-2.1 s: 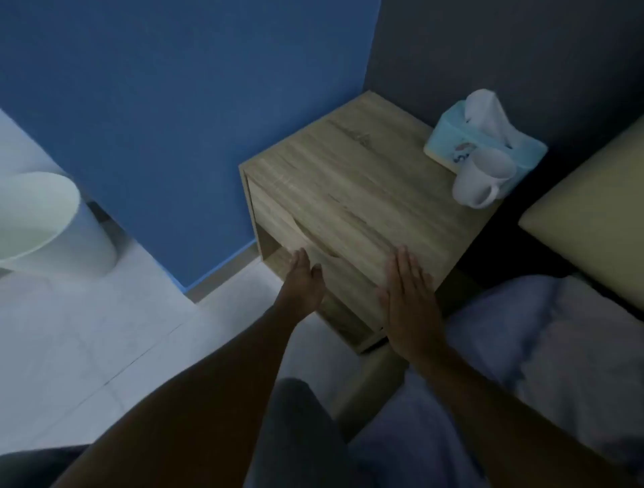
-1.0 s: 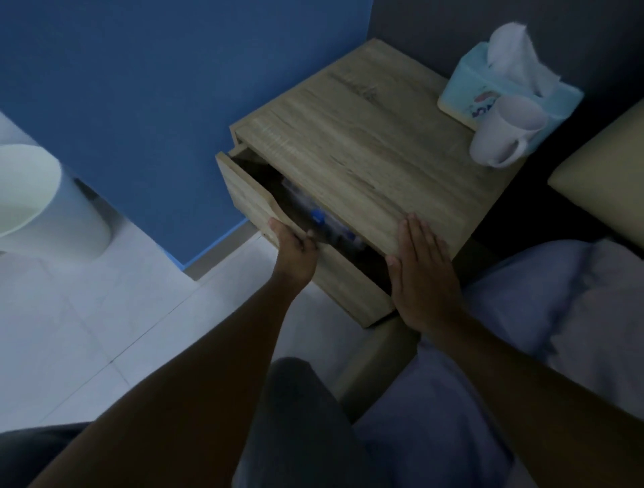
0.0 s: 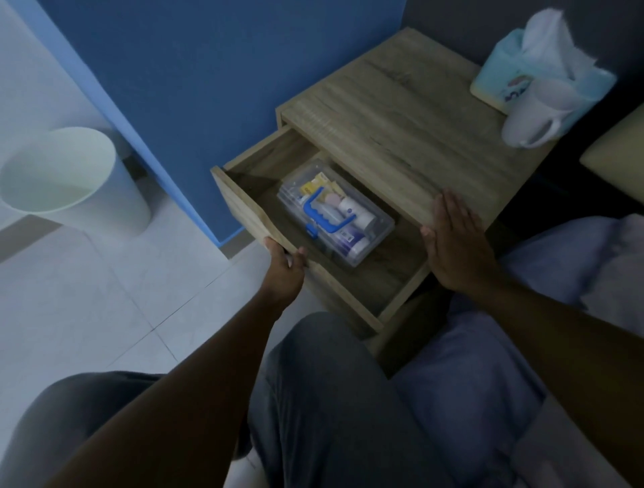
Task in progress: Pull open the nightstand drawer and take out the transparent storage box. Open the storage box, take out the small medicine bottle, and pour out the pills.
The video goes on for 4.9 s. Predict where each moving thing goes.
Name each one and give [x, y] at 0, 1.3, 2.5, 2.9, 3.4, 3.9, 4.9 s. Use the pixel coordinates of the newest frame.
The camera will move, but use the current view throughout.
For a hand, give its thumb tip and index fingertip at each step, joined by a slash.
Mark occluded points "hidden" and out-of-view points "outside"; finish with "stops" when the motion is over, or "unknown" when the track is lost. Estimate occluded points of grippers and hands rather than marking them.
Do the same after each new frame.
wooden nightstand drawer: [307, 247] [339, 246] stops
transparent storage box with blue handle: [335, 213] [334, 215] [354, 81] [348, 90] [349, 74] stops
left hand: [304, 246]/[272, 230] [309, 183]/[304, 179] [308, 17]/[307, 28] [307, 33]/[308, 46] [291, 59]/[276, 67] [333, 91]/[324, 107] [332, 118]/[329, 97]
right hand: [427, 228]/[443, 199] [355, 228]/[398, 215] [401, 93]/[427, 80] [393, 97]/[416, 84] [379, 84]/[412, 41] [376, 109]/[394, 79] [361, 119]/[390, 68]

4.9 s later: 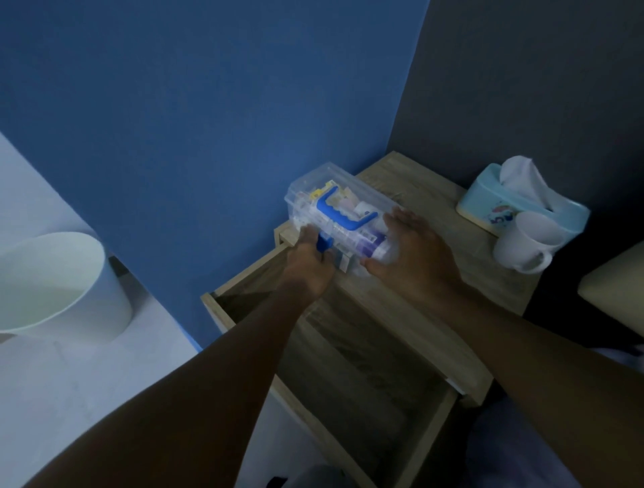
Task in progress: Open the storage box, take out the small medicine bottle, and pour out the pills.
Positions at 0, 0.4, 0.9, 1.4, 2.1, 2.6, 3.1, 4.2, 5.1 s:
transparent storage box with blue handle: [344, 216] [354, 219] [352, 227] [349, 228] [347, 227] [350, 222] stops
small clear medicine bottle: hidden hidden [344, 207] [344, 207] [343, 204] [419, 231] [466, 305] [452, 316] [429, 304]
pink bottle cap: hidden [346, 205] [346, 205] [346, 205] [343, 201] [419, 227] [477, 301] [465, 312] [469, 335]
left hand: [332, 252]/[328, 231] [329, 253]/[314, 201] [312, 265]/[316, 211] [310, 258]/[315, 207] [312, 255]/[314, 205] [342, 248]/[337, 212] [440, 287]/[453, 298] [442, 296]/[464, 311] [443, 310]/[432, 294]
right hand: [361, 256]/[386, 210] [428, 177]/[424, 172] [436, 189]/[446, 172] [355, 192]/[347, 181] [345, 203]/[338, 197] [410, 237]/[415, 219] [470, 313]/[463, 280] [447, 314]/[464, 316] [465, 340]/[472, 332]

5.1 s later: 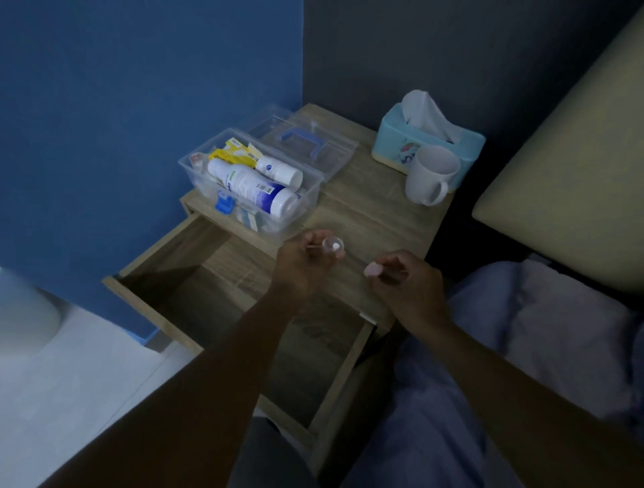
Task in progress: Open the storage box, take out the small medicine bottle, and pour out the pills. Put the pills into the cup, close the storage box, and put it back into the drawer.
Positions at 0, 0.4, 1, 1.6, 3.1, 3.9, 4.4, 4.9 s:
transparent storage box with blue handle: [254, 179] [254, 179] [254, 179] [254, 179] [254, 179] [256, 180] [254, 176] [238, 173]
small clear medicine bottle: [333, 247] [344, 252] stops
white mug: [432, 175] [432, 175] [432, 175] [427, 172] [389, 213] [363, 210] stops
left hand: [344, 250]/[336, 237] [351, 253]/[343, 236] [346, 263]/[335, 232] [334, 264]/[325, 232] [335, 265]/[325, 235] [333, 263]/[323, 231] [332, 264]/[322, 230] [236, 247]/[240, 240]
right hand: [370, 275]/[375, 266] [372, 283]/[379, 252] [374, 275]/[378, 256] [420, 179]/[438, 154] [373, 226]/[398, 187] [336, 145]/[350, 143] [356, 96]/[352, 108] [298, 151]/[303, 118]

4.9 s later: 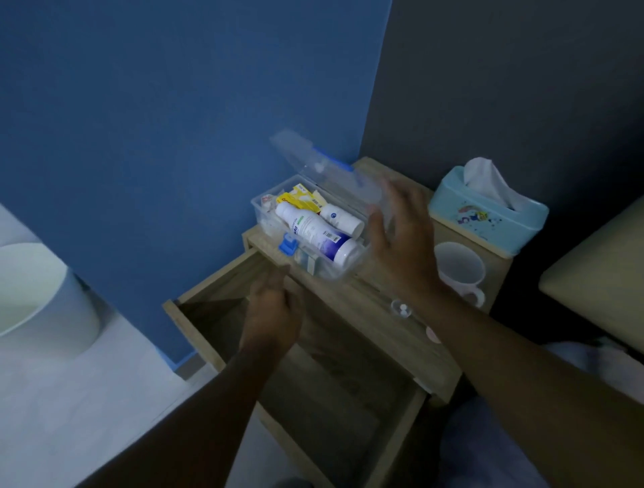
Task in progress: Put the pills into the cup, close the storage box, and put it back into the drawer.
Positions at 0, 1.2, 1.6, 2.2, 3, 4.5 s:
transparent storage box with blue handle: [316, 221] [315, 221] [316, 221] [316, 221] [319, 227] [308, 352]
left hand: [295, 289]/[299, 282] [286, 250]/[274, 235] [289, 239]/[281, 223] [303, 261]/[281, 225] [276, 186]/[265, 189] [272, 312]/[266, 311]
right hand: [377, 207]/[384, 178] [330, 263]/[334, 238] [331, 263]/[335, 237] [331, 263]/[333, 239] [360, 229]/[371, 228] [331, 386]/[346, 361]

